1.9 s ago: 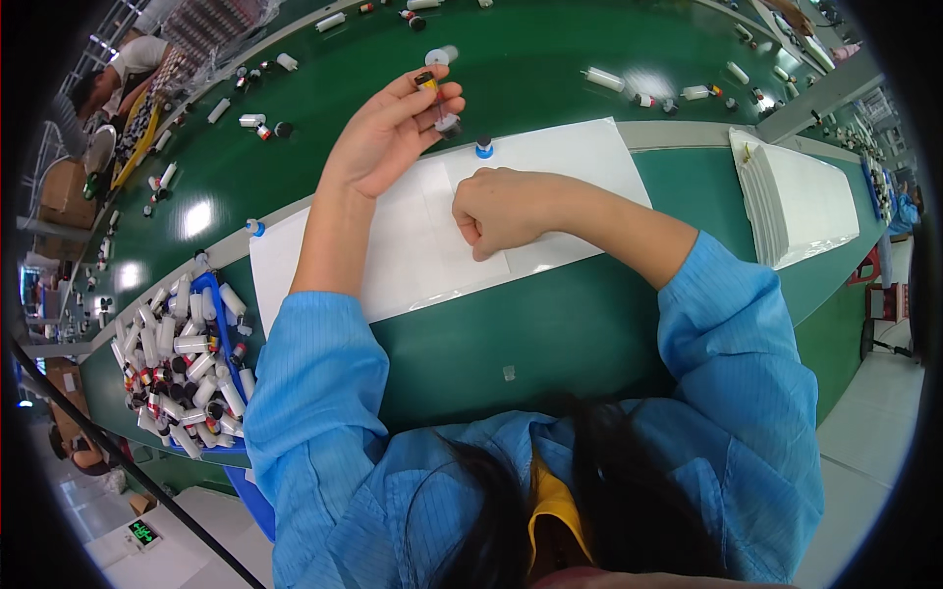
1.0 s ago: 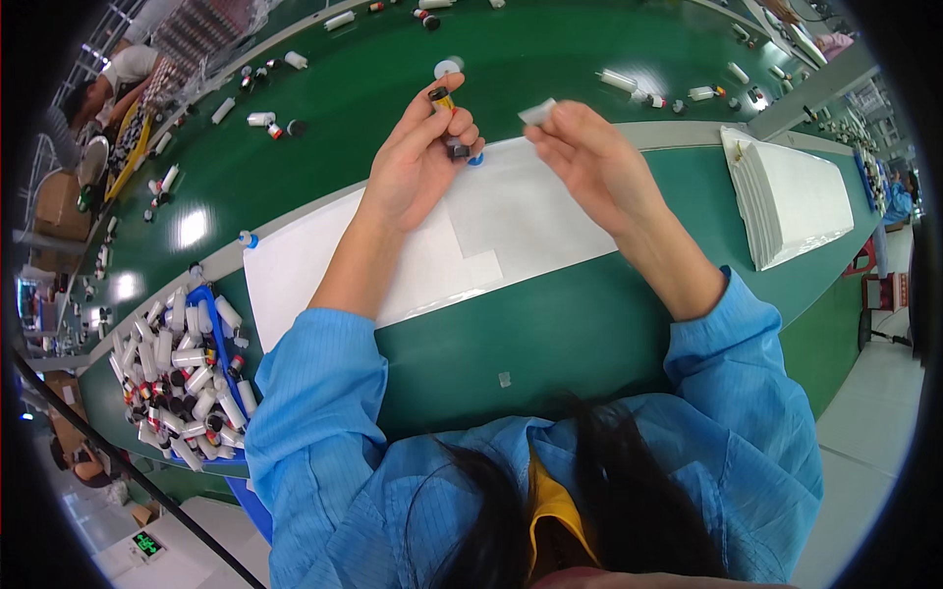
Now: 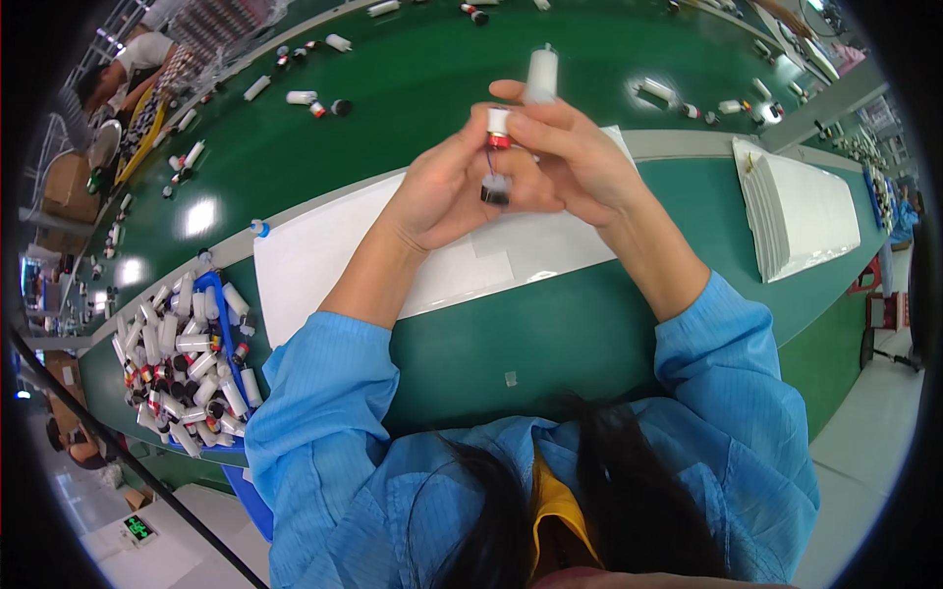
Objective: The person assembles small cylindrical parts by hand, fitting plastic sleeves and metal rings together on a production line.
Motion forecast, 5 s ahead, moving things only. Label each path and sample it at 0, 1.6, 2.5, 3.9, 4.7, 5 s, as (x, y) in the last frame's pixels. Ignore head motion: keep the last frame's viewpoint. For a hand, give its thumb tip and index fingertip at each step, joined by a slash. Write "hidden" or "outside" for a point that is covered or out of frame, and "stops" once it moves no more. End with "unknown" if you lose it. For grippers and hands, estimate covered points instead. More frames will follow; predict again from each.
wired cylindrical part with white sleeve and black cap: (502, 133) (643, 96) (643, 96) hidden hidden hidden
wired cylindrical part with white sleeve and black cap: (317, 107) (360, 104) (486, 110) (628, 69) (661, 90) (661, 90)
wired cylindrical part with white sleeve and black cap: hidden hidden hidden (226, 127) (325, 160) (343, 157)
left hand: (479, 103)/(549, 125) (367, 112)/(356, 114) (487, 108)/(507, 90) (275, 99)/(271, 99) (312, 150)/(313, 139) (319, 164)/(326, 149)
right hand: (516, 114)/(499, 98) (569, 160)/(567, 173) (544, 86)/(540, 99) (619, 75)/(630, 44) (492, 263)/(487, 248) (522, 295)/(519, 281)

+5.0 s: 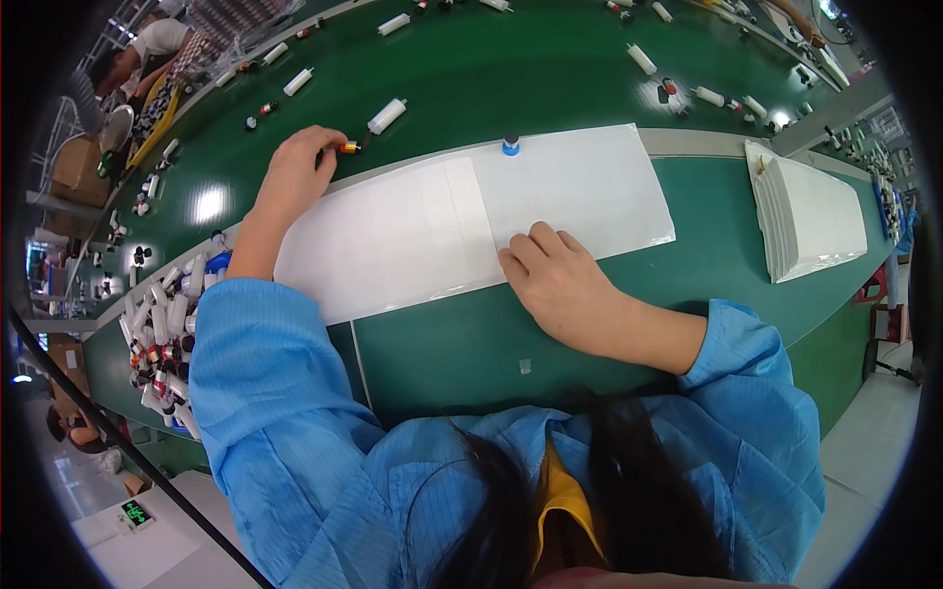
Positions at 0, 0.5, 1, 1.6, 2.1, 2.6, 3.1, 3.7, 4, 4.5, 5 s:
wired cylindrical part with white sleeve and black cap: (352, 144) (364, 135) (499, 99) (529, 98) (553, 97) (544, 98) (556, 94) (542, 89) (573, 94) (576, 93) (574, 110)
small white label: hidden hidden hidden (548, 89) (535, 103) (527, 102) (530, 99) (540, 100) (530, 101) (535, 103) (536, 122)
left hand: (327, 152)/(335, 136) (355, 143)/(359, 130) (482, 88)/(504, 88) (522, 104)/(538, 87) (515, 93)/(547, 87) (511, 93)/(553, 88) (516, 91)/(538, 86) (490, 79)/(524, 77) (488, 76)/(547, 79) (520, 94)/(547, 85) (504, 97)/(563, 100)
right hand: (529, 287)/(527, 272) (520, 265)/(519, 255) (520, 278)/(520, 269) (568, 92)/(565, 102) (557, 99)/(535, 103) (547, 100)/(534, 102) (543, 115)/(545, 111) (547, 128)/(551, 121) (555, 97)/(541, 109) (556, 100)/(545, 113) (550, 110)/(530, 109)

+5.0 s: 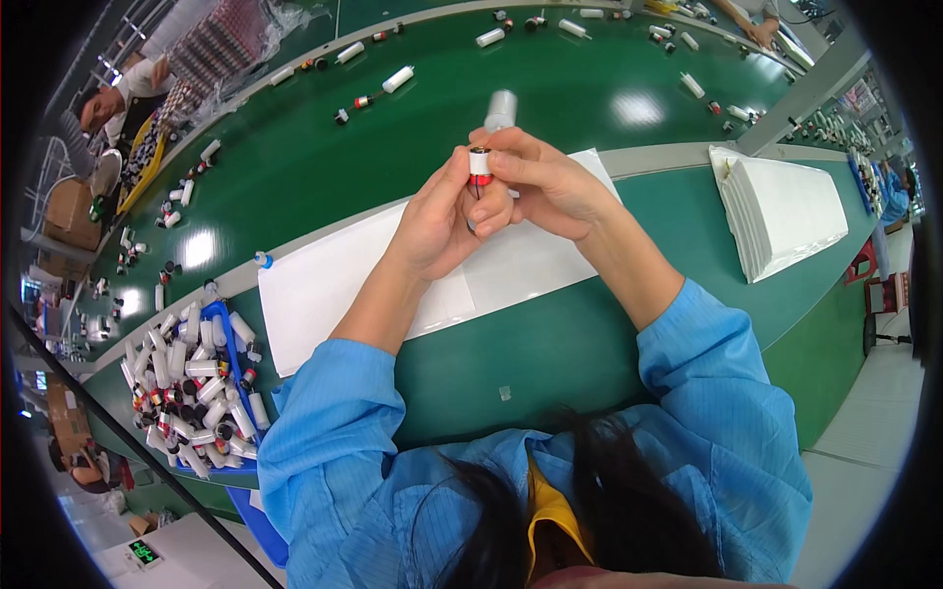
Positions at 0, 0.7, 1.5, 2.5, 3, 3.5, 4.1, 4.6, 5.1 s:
wired cylindrical part with white sleeve and black cap: (482, 165) (582, 86) (708, 107) stops
wired cylindrical part with white sleeve and black cap: (365, 100) (402, 84) (367, 129) (373, 144) (375, 144) (373, 146) (409, 141) (441, 138) (462, 160)
small white label: hidden hidden hidden hidden hidden hidden (463, 119) (439, 142) (468, 148)
left hand: (448, 144)/(506, 139) (389, 96)/(393, 88) (371, 144)/(370, 130) (364, 133)/(382, 123) (374, 135)/(391, 124) (366, 138)/(382, 128) (409, 149)/(425, 119) (430, 152)/(452, 124) (448, 140)/(496, 161)
right hand: (490, 152)/(475, 151) (573, 107)/(574, 81) (446, 207)/(444, 206) (441, 199)/(435, 193) (441, 207)/(437, 207) (443, 198)/(440, 201) (475, 124)/(479, 129) (456, 139)/(456, 153) (462, 148)/(459, 123)

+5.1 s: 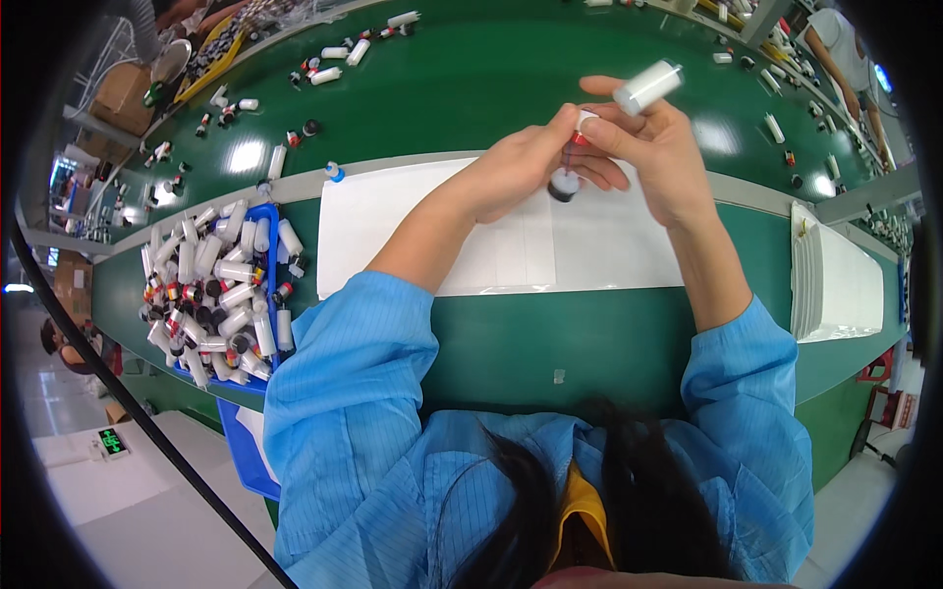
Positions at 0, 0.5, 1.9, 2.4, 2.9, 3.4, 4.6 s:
wired cylindrical part with white sleeve and black cap: (586, 133) (657, 112) (749, 141) stops
wired cylindrical part with white sleeve and black cap: (292, 143) (295, 132) (621, 120) (638, 119) (616, 145) (651, 100) (699, 114)
small white label: hidden hidden (578, 113) (584, 115) (592, 138) hidden hidden
small blue and black cap: (582, 162) (582, 162) (582, 162) (582, 162) (582, 162) (582, 162) (657, 172)
small blue and gray cap: (334, 172) (334, 172) (334, 172) (334, 172) (334, 172) (334, 172) (352, 162)
left hand: (572, 108)/(607, 145) (304, 120)/(290, 122) (567, 114)/(591, 93) (573, 108)/(602, 103) (581, 114)/(616, 147) (519, 205)/(527, 167) (371, 155)/(357, 140)
right hand: (587, 121)/(584, 94) (641, 111)/(635, 88) (600, 120)/(593, 125) (606, 117)/(593, 124) (609, 135)/(590, 103) (653, 116)/(675, 81) (653, 205)/(653, 165)

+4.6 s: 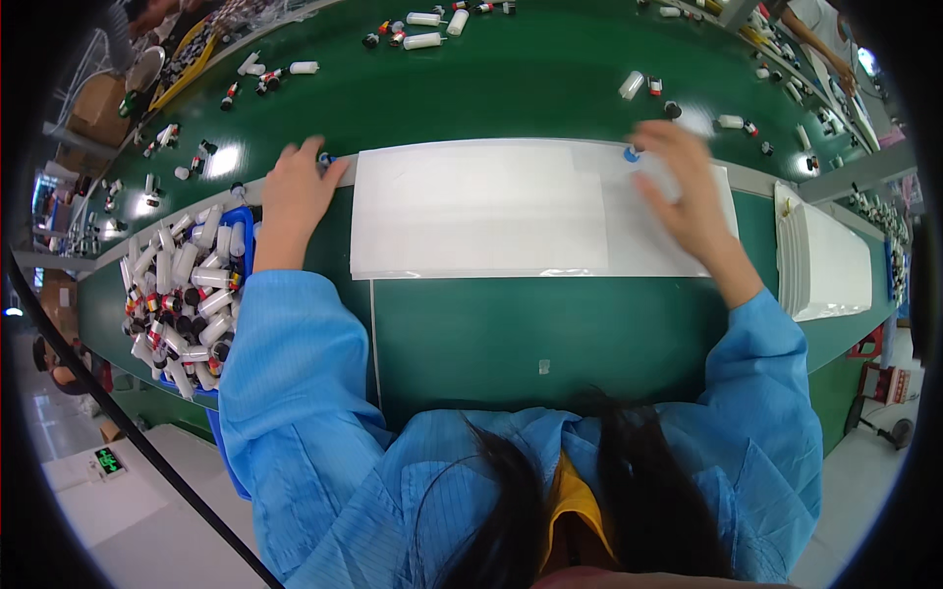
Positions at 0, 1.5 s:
small blue and gray cap: (324, 159) (360, 160)
left hand: (342, 151)/(328, 137) (403, 42)/(413, 35)
right hand: (631, 185)/(629, 144) (574, 187)/(570, 180)

